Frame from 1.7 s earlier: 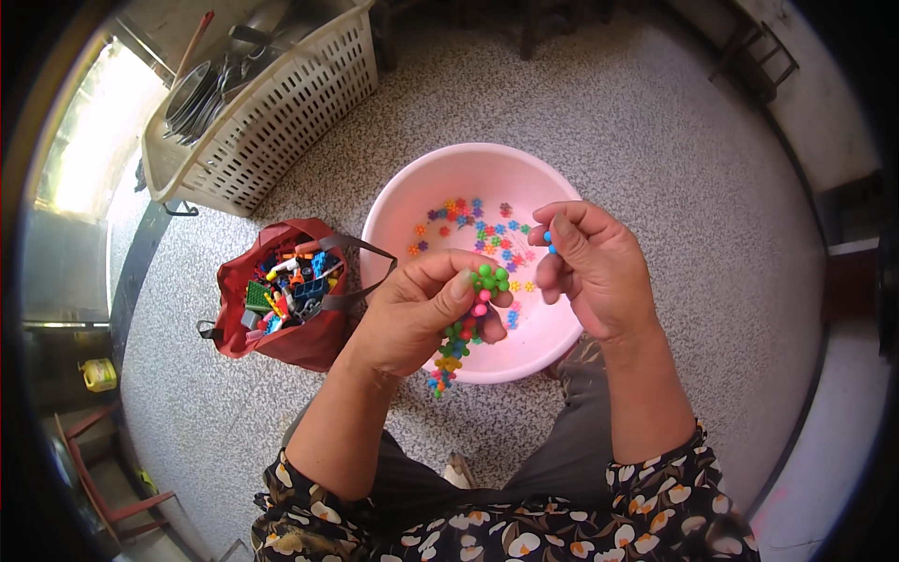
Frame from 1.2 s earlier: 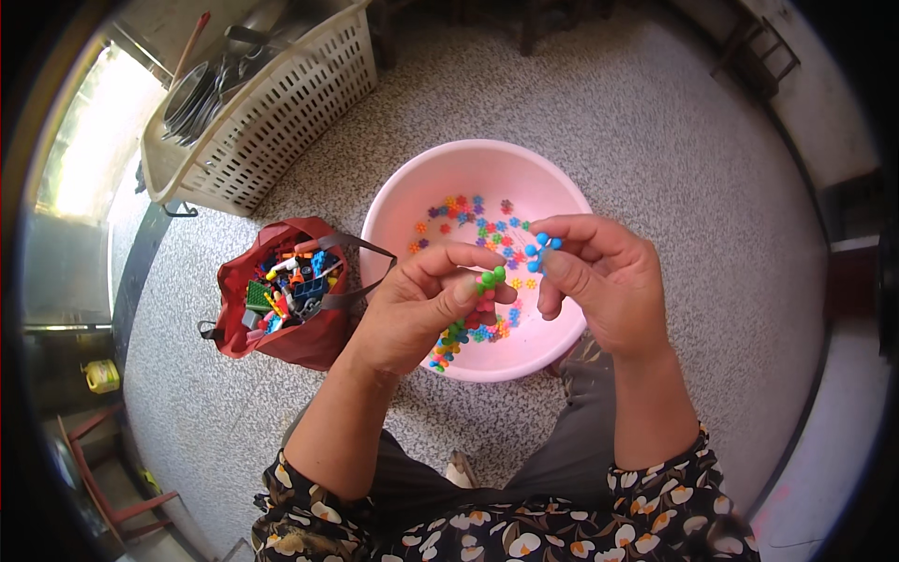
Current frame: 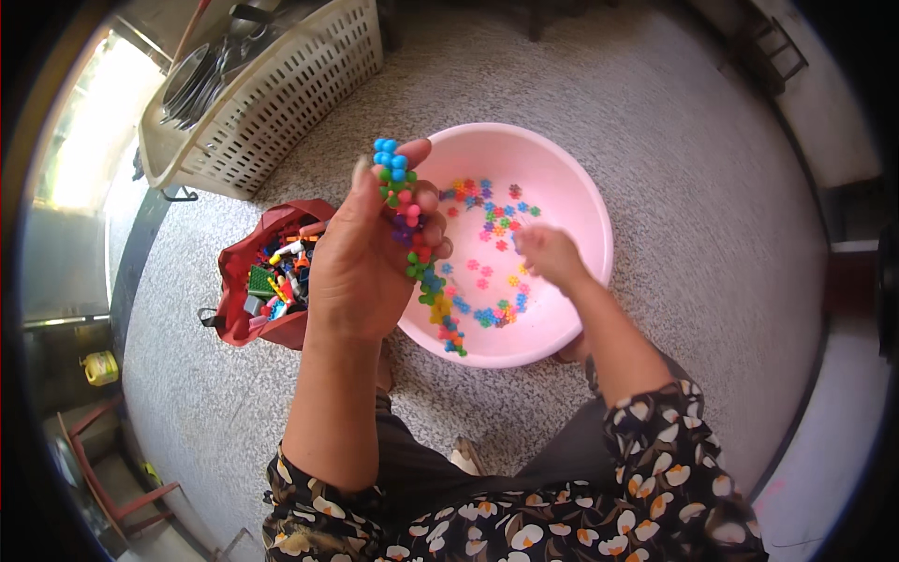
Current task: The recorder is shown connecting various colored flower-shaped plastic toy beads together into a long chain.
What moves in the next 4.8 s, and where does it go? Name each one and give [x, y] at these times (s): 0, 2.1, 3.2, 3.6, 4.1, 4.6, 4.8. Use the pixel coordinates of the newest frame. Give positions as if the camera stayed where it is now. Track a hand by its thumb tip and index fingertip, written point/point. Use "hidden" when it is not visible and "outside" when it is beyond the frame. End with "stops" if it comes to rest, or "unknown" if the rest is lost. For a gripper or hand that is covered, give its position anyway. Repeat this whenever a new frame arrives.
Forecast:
multicolored flower bead chain: [419, 256] [422, 277] [517, 271] [515, 272] [521, 266] [485, 275] [486, 278]
blue flower bead: [389, 159] [425, 222] [532, 272] [533, 272] [531, 272] [503, 250] [500, 261]
green flower bead: hidden [501, 202] [587, 245] [552, 261] [537, 255] [510, 223] [504, 242]
blue flower bead: hidden hidden [649, 258] [619, 283] [598, 266] [580, 252] [574, 248]
pink flower bead: hidden [518, 227] hidden hidden hidden [587, 277] [587, 283]
left hand: [363, 175]/[421, 150] [403, 228]/[437, 201] [535, 311]/[534, 237] [530, 304]/[535, 239] [527, 292]/[535, 237] [477, 229]/[521, 206] [464, 226]/[517, 223]
right hand: [520, 244]/[515, 241] [519, 195]/[496, 189] [606, 251]/[599, 223] [578, 263]/[575, 234] [562, 267]/[560, 235] [576, 214]/[558, 206] [585, 205]/[554, 208]

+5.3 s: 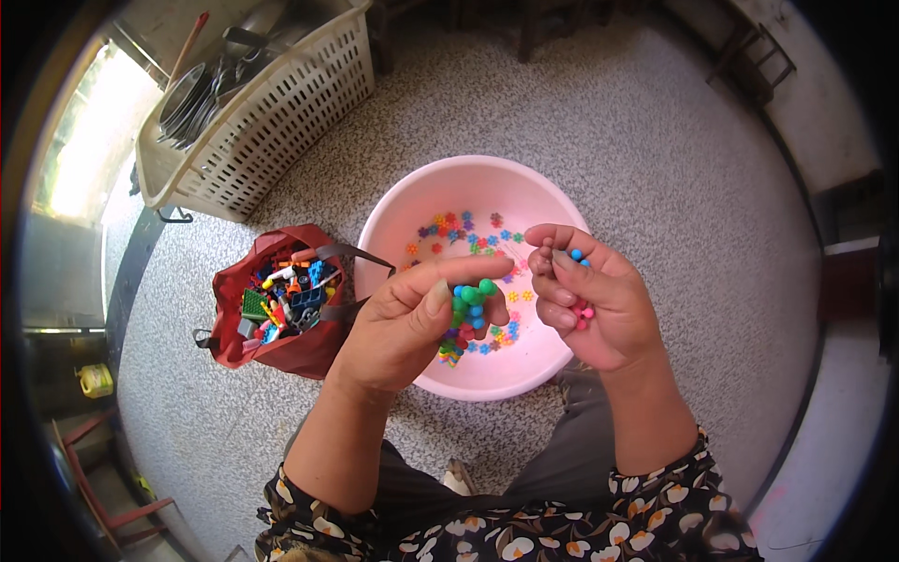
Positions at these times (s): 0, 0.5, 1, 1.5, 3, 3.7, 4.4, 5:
multicolored flower bead chain: [462, 320] [487, 326] [486, 317] [483, 299] [518, 325] [514, 322] [496, 325] [515, 399]
green flower bead: [476, 294] [500, 329] [498, 319] hidden [516, 326] [507, 324] hidden hidden
brown flower bead: [546, 256] [555, 295] [513, 313] hidden [542, 324] [520, 319] hidden hidden
blue flower bead: [577, 259] [612, 297] [578, 336] [556, 299] [574, 311] [540, 314] [502, 240] [517, 332]
pink flower bead: [582, 315] hidden hidden hidden [626, 322] [578, 284] [555, 267] [619, 343]
left hand: [435, 289]/[502, 259] [481, 361]/[510, 297] [498, 347]/[505, 292] [477, 308]/[482, 272] [540, 350]/[547, 323] [528, 344]/[539, 318] [486, 271]/[505, 245] [521, 348]/[537, 313]
right hand: [566, 244]/[535, 235] [572, 294]/[558, 265] [538, 318]/[529, 294] [519, 299]/[514, 269] [572, 320]/[572, 293] [557, 318]/[553, 291] [541, 254]/[537, 240] [656, 362]/[648, 344]

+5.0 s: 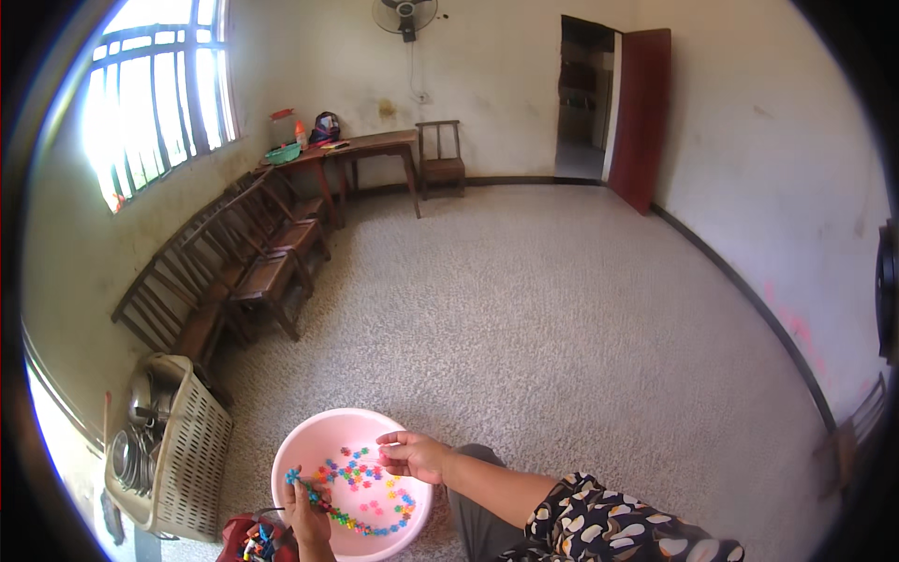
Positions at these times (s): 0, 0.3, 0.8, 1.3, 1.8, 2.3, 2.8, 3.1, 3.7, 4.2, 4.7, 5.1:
multicolored flower bead chain: [322, 504] [344, 517] [363, 513] [359, 516] [345, 508] [273, 495] [255, 490] [272, 493] [269, 493] [260, 479] [275, 478] [289, 477]
blue flower bead: [292, 478] [318, 490] [360, 506] [315, 500] [278, 492] [247, 483] [254, 488] [258, 491] [267, 498] [270, 490] [273, 482] [286, 477]
pink flower bead: [354, 456] [360, 461] [357, 487] [361, 506] [347, 498] [238, 480] [227, 497] [241, 495] [269, 491] [256, 468] [276, 472] [289, 473]
left hand: [295, 481]/[299, 469] [315, 493]/[327, 481] [358, 513]/[363, 505] [362, 515]/[361, 504] [349, 502]/[356, 498] [243, 487]/[258, 480] [227, 503]/[241, 493] [233, 506]/[249, 498] [275, 492]/[272, 482] [260, 475]/[258, 462] [284, 483]/[272, 468] [291, 478]/[294, 460]
right hand: [385, 447]/[379, 444] [364, 463]/[357, 459] [361, 493]/[351, 478] [368, 511]/[355, 497] [348, 499]/[334, 489] [379, 465]/[382, 461] [359, 465]/[365, 450] [328, 486]/[325, 474] [379, 519]/[383, 519] [317, 469]/[316, 469] [293, 459]/[294, 456] [298, 452]/[296, 444]

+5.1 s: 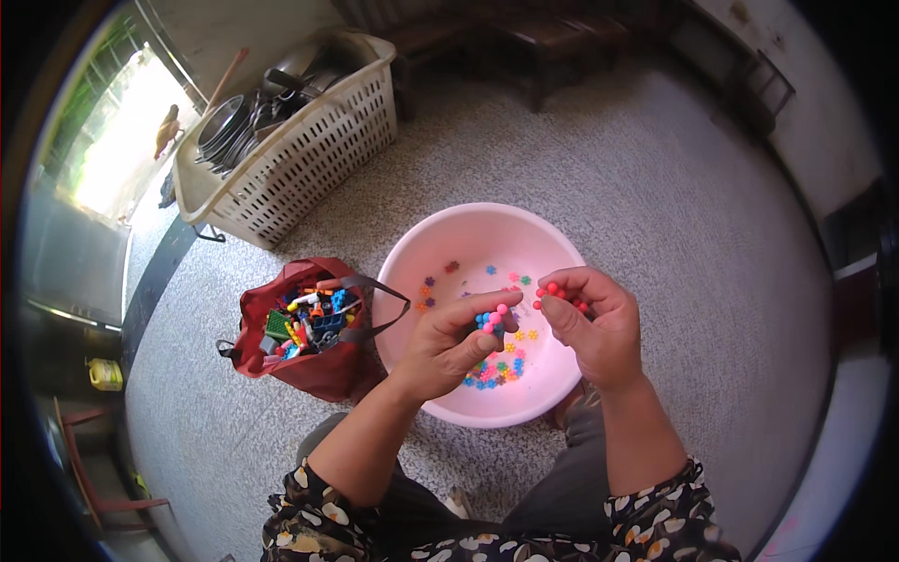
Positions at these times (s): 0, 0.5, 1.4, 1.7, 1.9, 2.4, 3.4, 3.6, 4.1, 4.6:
multicolored flower bead chain: [490, 323] [515, 331] [507, 339] [506, 330] [492, 339] [497, 335] [516, 346] [515, 347] [509, 345] [491, 326]
blue flower bead: [483, 320] [507, 328] [501, 337] [496, 328] hidden hidden hidden hidden hidden hidden
pink flower bead: [496, 318] [524, 326] [517, 340] [512, 329] hidden hidden [509, 344] [505, 347] [497, 346] [486, 325]
red flower bead: [548, 295] [553, 315] [530, 335] [521, 321] [509, 309] [506, 330] [522, 347] [518, 350] [512, 348] [501, 322]
red flower bead: [580, 306] [584, 328] [568, 328] [564, 328] [566, 281] [549, 296] [539, 333] [533, 338] [523, 339] [507, 310]
pink flower bead: hidden hidden hidden hidden [569, 306] [572, 319] [578, 350] [577, 346] [574, 336] [572, 326]
blue flower bead: hidden [593, 338] [579, 335] [575, 335] [579, 287] [579, 304] [578, 342] [577, 350] [569, 350] [570, 329]
left hand: [500, 336]/[516, 298] [510, 341]/[532, 307] [516, 352]/[529, 324] [508, 341]/[521, 315] [497, 323]/[518, 306] [506, 340]/[515, 324] [520, 362]/[529, 327] [518, 364]/[525, 331] [510, 362]/[519, 332] [500, 337]/[512, 303]
right hand: [547, 304]/[548, 282] [553, 327]/[548, 297] [536, 346]/[523, 323] [542, 327]/[532, 302] [573, 281]/[556, 263] [555, 294]/[538, 286] [546, 342]/[538, 318] [542, 348]/[534, 323] [534, 349]/[528, 325] [556, 315]/[543, 286]

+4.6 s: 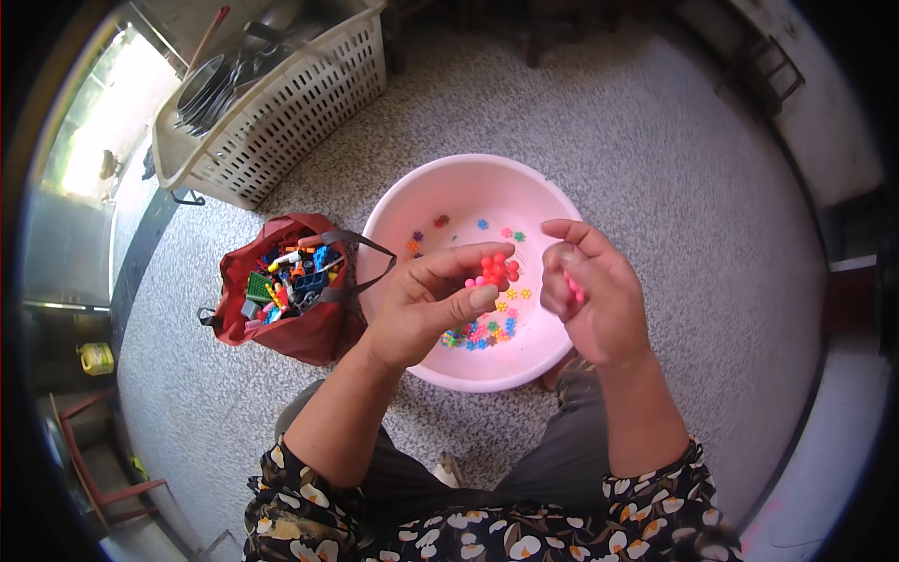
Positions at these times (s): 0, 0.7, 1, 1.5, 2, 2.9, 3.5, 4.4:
multicolored flower bead chain: [480, 285] [473, 292] [476, 302] [499, 302] [499, 304] [478, 304] [501, 302] [508, 299]
red flower bead: [499, 267] [482, 279] [484, 281] [502, 302] [497, 304] [496, 301] stops
pink flower bead: [573, 288] [539, 248] [535, 259] [531, 295] [516, 302] [492, 287] [510, 305] [514, 300]
blue flower bead: [572, 291] [572, 261] [580, 281] [573, 315] [571, 289] [566, 250] [533, 300] [526, 292]
left hand: [490, 298]/[504, 259] [486, 308]/[503, 256] [475, 293]/[503, 258] [502, 316]/[514, 282] [502, 319]/[513, 291] [471, 285]/[505, 265] [502, 315]/[519, 286] [505, 312]/[522, 279]
right hand: [556, 274]/[541, 241] [555, 243]/[532, 232] [539, 267]/[529, 249] [534, 304]/[526, 272] [530, 310]/[515, 282] [557, 253]/[548, 237] [545, 307]/[535, 275] [540, 303]/[530, 268]

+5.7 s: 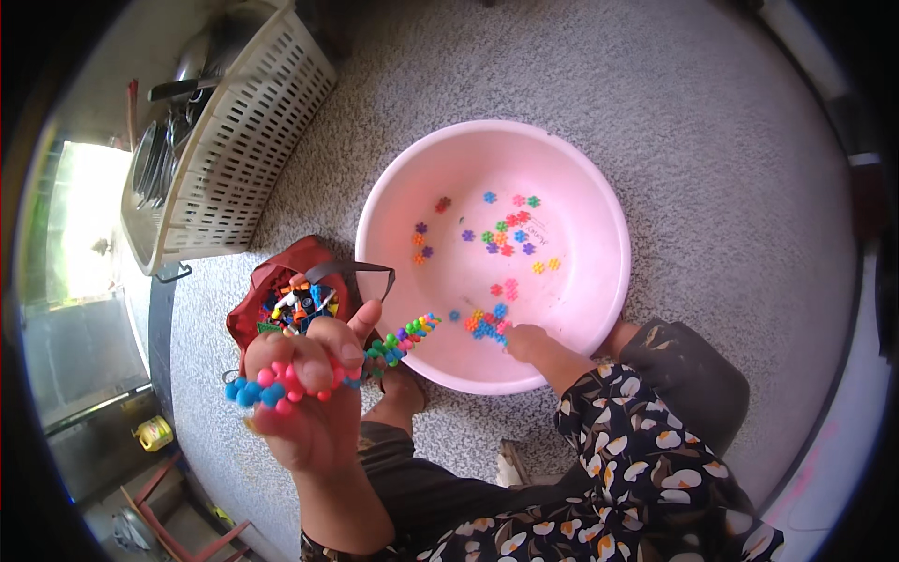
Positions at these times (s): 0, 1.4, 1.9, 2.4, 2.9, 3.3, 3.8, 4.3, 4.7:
multicolored flower bead chain: [341, 372] [468, 363] [508, 350] [493, 369] [484, 345] [457, 356] [446, 348] stops
pink flower bead: [278, 382] hidden [509, 348] [501, 350] [473, 346] hidden hidden hidden hidden
blue flower bead: [250, 392] [468, 353] [528, 355] [522, 355] [495, 347] [463, 343] [454, 345] [454, 351] [450, 351]
yellow flower bead: hidden [550, 281] [553, 361] [519, 365] [504, 323] [462, 321] [451, 326] [451, 332] [448, 333]
bunch of pink, blue and orange beads: hidden [628, 284] [629, 379] [617, 389] [608, 343] [608, 297] [576, 284] [582, 331] [556, 347]
left hand: [243, 432]/[272, 328] [440, 377]/[476, 316] [527, 381]/[535, 314] [522, 382]/[525, 320] [498, 375]/[497, 300] [474, 374]/[481, 292] [465, 371]/[467, 292] [463, 375]/[470, 307] [461, 378]/[472, 307]
right hand: [506, 348]/[512, 335] [561, 288]/[541, 267] [568, 368]/[552, 344] [551, 366]/[543, 351] [557, 342]/[549, 307] [589, 226]/[563, 238] [586, 210]/[534, 227] [606, 283]/[542, 283] [584, 334]/[532, 316]

